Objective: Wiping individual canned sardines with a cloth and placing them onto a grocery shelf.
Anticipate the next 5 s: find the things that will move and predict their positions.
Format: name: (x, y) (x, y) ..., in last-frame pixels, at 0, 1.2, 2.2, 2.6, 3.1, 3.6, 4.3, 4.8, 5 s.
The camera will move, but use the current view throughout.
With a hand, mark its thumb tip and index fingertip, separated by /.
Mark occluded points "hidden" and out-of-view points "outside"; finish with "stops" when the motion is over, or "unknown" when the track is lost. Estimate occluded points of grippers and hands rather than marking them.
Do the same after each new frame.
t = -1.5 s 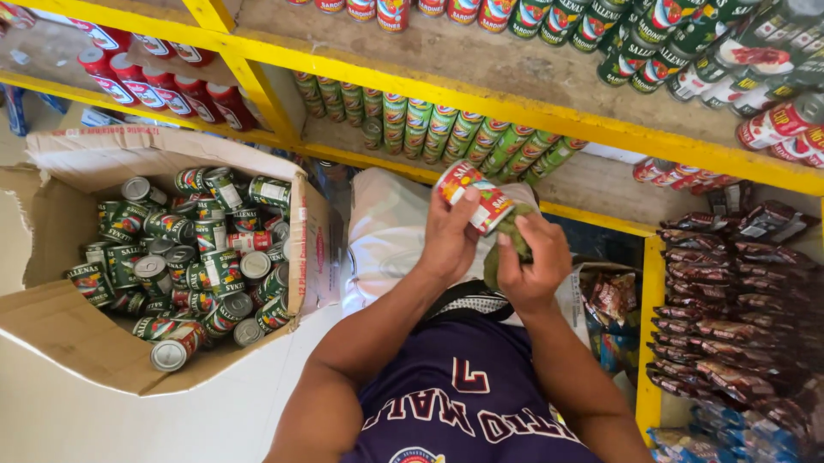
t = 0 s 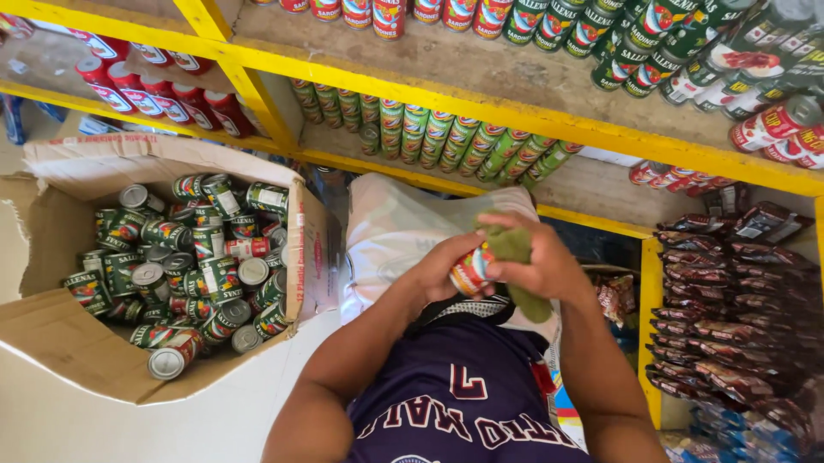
red sardine can: (475, 268) hidden (498, 264) (494, 259) (470, 254) (453, 250) (474, 235) (492, 247) (496, 242)
olive green cloth: (515, 261) (473, 253) (530, 273) (523, 267) (504, 254) (484, 252) (501, 237) (537, 232) (547, 241)
left hand: (480, 227)/(492, 256) (455, 223)/(479, 219) (487, 247)/(492, 253) (484, 242)/(484, 246) (466, 225)/(472, 249) (443, 217)/(460, 239) (456, 213)/(460, 220) (478, 229)/(494, 238) (474, 223)/(488, 217)
right hand: (486, 273)/(485, 227) (451, 280)/(470, 231) (502, 280)/(511, 239) (502, 265)/(498, 237) (476, 268)/(481, 248) (453, 263)/(464, 215) (478, 237)/(477, 202) (514, 219)/(523, 215) (525, 217)/(537, 226)

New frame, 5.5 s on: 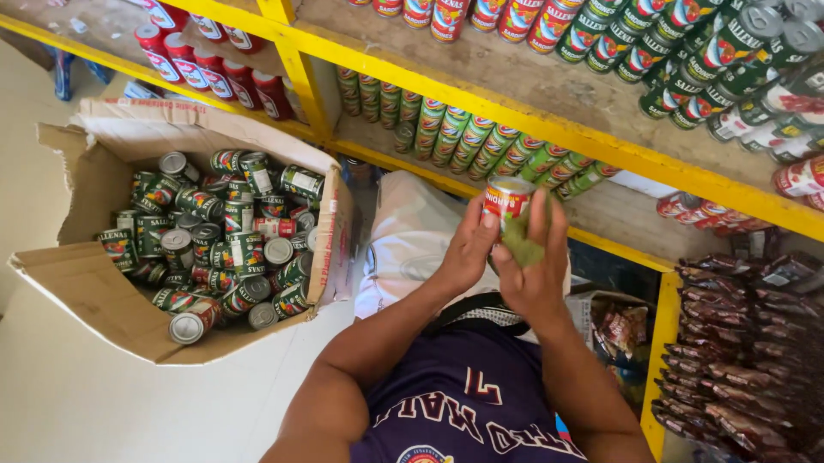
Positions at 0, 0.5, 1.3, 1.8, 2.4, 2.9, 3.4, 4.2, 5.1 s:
red sardine can: (503, 211) (498, 216) (496, 229) (483, 218) (523, 254) (525, 263) (524, 269) (523, 254) (535, 244)
olive green cloth: (521, 235) (518, 247) (532, 257) (547, 234) (551, 239) (567, 273) (555, 278) (547, 284) (590, 268)
left hand: (493, 216)/(504, 192) (483, 209)/(506, 205) (486, 216)/(475, 188) (464, 204)/(477, 181) (518, 247)/(528, 215) (500, 241)/(511, 237) (529, 291)/(512, 250) (500, 233)/(508, 236) (528, 269)/(530, 241)
right hand: (500, 248)/(531, 195) (505, 242)/(507, 202) (516, 249)/(511, 221) (560, 215)/(566, 204) (566, 226)/(545, 191) (539, 281)/(543, 231) (561, 251)/(539, 243) (596, 288)/(567, 228) (640, 262)/(612, 214)

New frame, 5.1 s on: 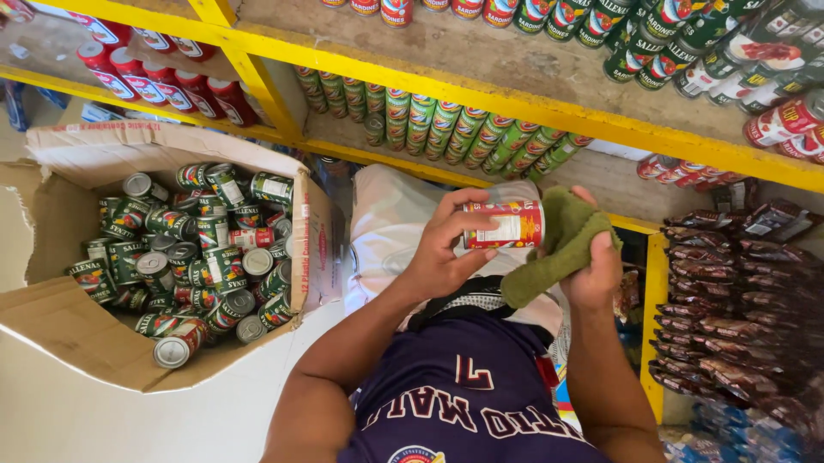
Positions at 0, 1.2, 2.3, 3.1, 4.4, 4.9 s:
red sardine can: (502, 224) (503, 218) (479, 203) (480, 203) (492, 232) (488, 228)
olive green cloth: (561, 242) (539, 254) (511, 254) (512, 258) (522, 245) (516, 246)
left hand: (498, 250)/(497, 222) (483, 218)/(497, 202) (478, 201)/(485, 195) (484, 206)/(481, 188) (476, 211)/(495, 206) (470, 207)/(494, 202)
right hand: (608, 231)/(578, 185) (540, 267)/(572, 215) (499, 250)/(507, 235) (497, 245)/(508, 236) (508, 245)/(516, 223) (501, 249)/(510, 225)

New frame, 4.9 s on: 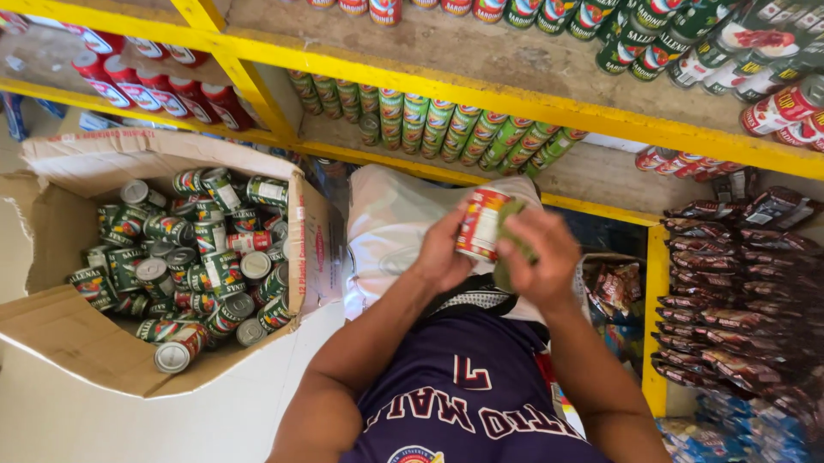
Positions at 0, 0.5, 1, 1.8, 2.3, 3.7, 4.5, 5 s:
red sardine can: (484, 225) (475, 232) (471, 228) (486, 250) (483, 243) (491, 249) (495, 274) (492, 262)
olive green cloth: (511, 242) (494, 243) (500, 237) (514, 247) (535, 267) (529, 264) (559, 275) (539, 280)
left hand: (465, 204)/(489, 199) (458, 204)/(484, 193) (451, 196)/(478, 183) (478, 219)/(500, 207) (479, 226)/(492, 193) (508, 258)/(503, 209) (508, 271)/(526, 230) (506, 263)/(514, 222)
right hand: (496, 245)/(505, 221) (478, 252)/(483, 227) (493, 232)/(493, 208) (496, 242)/(503, 221) (528, 265)/(555, 217) (521, 249)/(521, 247) (550, 255)/(546, 246) (530, 261)/(528, 259)

